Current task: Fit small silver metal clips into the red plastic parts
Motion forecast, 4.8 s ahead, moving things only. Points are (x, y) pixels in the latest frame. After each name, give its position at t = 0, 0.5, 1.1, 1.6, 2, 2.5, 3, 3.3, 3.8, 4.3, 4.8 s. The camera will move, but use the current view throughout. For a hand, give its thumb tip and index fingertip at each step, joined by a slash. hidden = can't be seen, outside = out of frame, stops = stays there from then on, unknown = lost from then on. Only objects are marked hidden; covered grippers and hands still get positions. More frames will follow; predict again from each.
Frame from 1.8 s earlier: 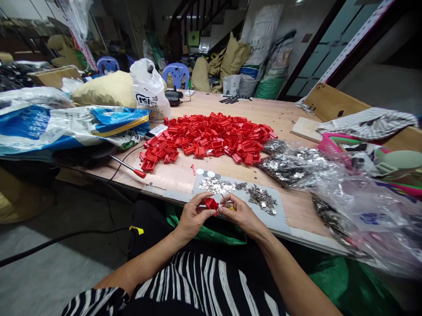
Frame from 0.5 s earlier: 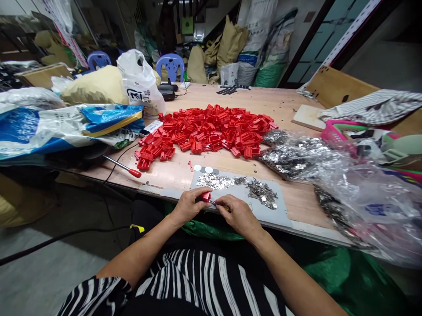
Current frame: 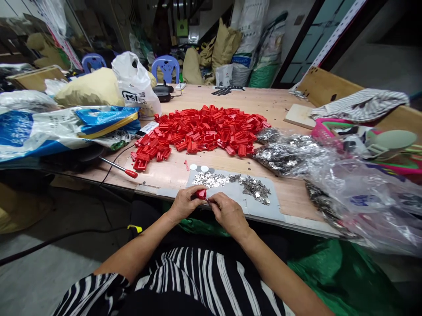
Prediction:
red plastic housing: (202, 194) (203, 201) (204, 203) (207, 219) hidden hidden hidden hidden hidden hidden hidden
red plastic housing: hidden hidden hidden hidden hidden hidden hidden (157, 158) (179, 173) (201, 196) (204, 205)
small yellow-handled screwdriver: (212, 203) (219, 206) (222, 208) (235, 200) (233, 185) (230, 183) (232, 189) (234, 189) (236, 187) (226, 192) (220, 199)
left hand: (206, 201)/(208, 189) (200, 194)/(198, 195) (200, 195)/(205, 198) (203, 213)/(207, 215) (202, 214)/(204, 217) (183, 187)/(181, 189) (165, 164)/(159, 154) (165, 162)/(163, 155) (178, 171)/(175, 168) (197, 191)/(201, 188) (202, 195)/(205, 197)
right hand: (212, 203)/(208, 202) (217, 206)/(210, 195) (217, 207)/(207, 197) (232, 197)/(226, 193) (231, 186)/(229, 182) (228, 184)/(227, 183) (228, 188)/(228, 186) (228, 187)/(228, 184) (229, 186)/(229, 184) (217, 191)/(217, 191) (215, 199)/(208, 199)

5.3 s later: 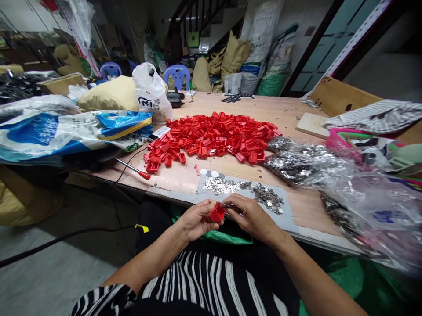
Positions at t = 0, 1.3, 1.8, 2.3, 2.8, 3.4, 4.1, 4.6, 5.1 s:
red plastic housing: (218, 213) (223, 212) (223, 214) (221, 212) (217, 207) (215, 203) (217, 204) (215, 201) (215, 200)
small yellow-handled screwdriver: (233, 208) (239, 207) (238, 212) (237, 209) (240, 188) (237, 202) (235, 205) (231, 209) (229, 210)
left hand: (216, 202)/(218, 206) (221, 204)/(225, 203) (227, 221)/(228, 208) (223, 218)/(222, 206) (219, 212)/(218, 201) (218, 207)/(216, 191) (220, 208)/(218, 194) stops
right hand: (227, 209)/(220, 208) (229, 208)/(234, 210) (229, 212)/(230, 207) (232, 209)/(229, 205) (238, 189)/(237, 188) (227, 202)/(231, 201) (229, 204)/(233, 206) (230, 209)/(226, 207) (228, 210)/(224, 208)

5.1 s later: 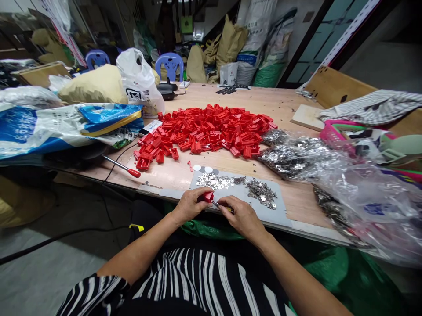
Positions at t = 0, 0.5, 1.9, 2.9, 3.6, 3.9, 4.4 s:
red plastic housing: (208, 197) (208, 196) (209, 204) (206, 220) hidden hidden hidden
small yellow-handled screwdriver: (222, 206) (217, 205) (224, 210) (238, 198) (236, 183) (237, 184) (239, 186)
left hand: (211, 204)/(214, 191) (210, 203)/(214, 192) (206, 197)/(206, 200) (207, 215)/(207, 216) (204, 197)/(202, 199) (185, 164)/(181, 154) (182, 161)/(181, 163)
right hand: (221, 206)/(217, 204) (218, 205)/(214, 205) (221, 211)/(213, 196) (235, 196)/(230, 194) (234, 184)/(233, 183) (234, 184)/(233, 183) (236, 185)/(235, 187)

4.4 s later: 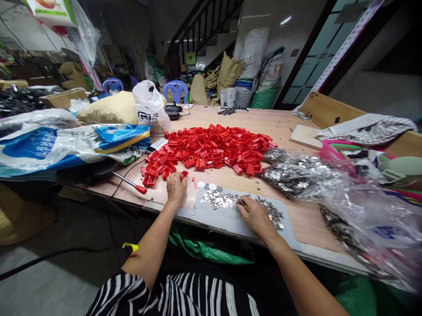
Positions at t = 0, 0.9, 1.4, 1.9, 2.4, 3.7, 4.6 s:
red plastic housing: (183, 176) (207, 216) (212, 218) (212, 220) (213, 223) (221, 230) (221, 237)
small yellow-handled screwdriver: (243, 205) (245, 205) (231, 216) (230, 220) (231, 222) (236, 223) (234, 230)
left hand: (186, 178)/(185, 180) (209, 220)/(204, 210) (212, 221)/(213, 213) (212, 222)/(216, 215) (214, 226)/(217, 218) (220, 234)/(223, 227) (224, 245)/(222, 233)
right hand: (240, 203)/(239, 205) (239, 205)/(238, 205) (224, 214)/(222, 214) (224, 219)/(218, 219) (222, 221)/(217, 221) (227, 225)/(230, 224) (226, 237)/(226, 231)

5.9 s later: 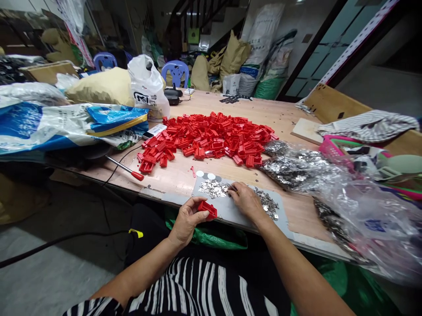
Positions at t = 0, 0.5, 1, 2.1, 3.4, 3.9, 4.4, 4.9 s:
red plastic housing: (208, 210) (206, 207) (212, 204) (213, 204) (218, 201) (227, 202) (212, 191) (209, 195)
small yellow-handled screwdriver: (233, 190) (235, 191) (231, 207) (233, 211) (237, 210) (250, 209) (229, 207) (224, 207)
left hand: (210, 212)/(206, 200) (207, 209)/(206, 196) (214, 204)/(212, 192) (216, 204)/(216, 192) (222, 202)/(223, 190) (225, 210)/(238, 199) (216, 197)/(213, 182) (211, 201)/(208, 184)
right hand: (230, 190)/(228, 191) (231, 192)/(230, 192) (222, 205)/(223, 207) (222, 211)/(220, 212) (227, 209)/(228, 211) (242, 203)/(241, 205) (226, 207)/(222, 206) (221, 209)/(219, 208)

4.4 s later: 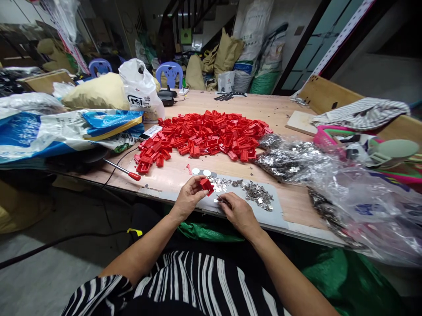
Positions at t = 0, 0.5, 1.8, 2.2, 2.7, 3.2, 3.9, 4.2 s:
red plastic housing: (206, 186) (204, 190) (204, 194) (209, 197) (210, 199) (206, 196) stops
left hand: (210, 192)/(207, 177) (205, 195)/(202, 179) (207, 197)/(204, 183) (211, 200)/(211, 186) (214, 206)/(212, 188) (209, 204)/(213, 192) stops

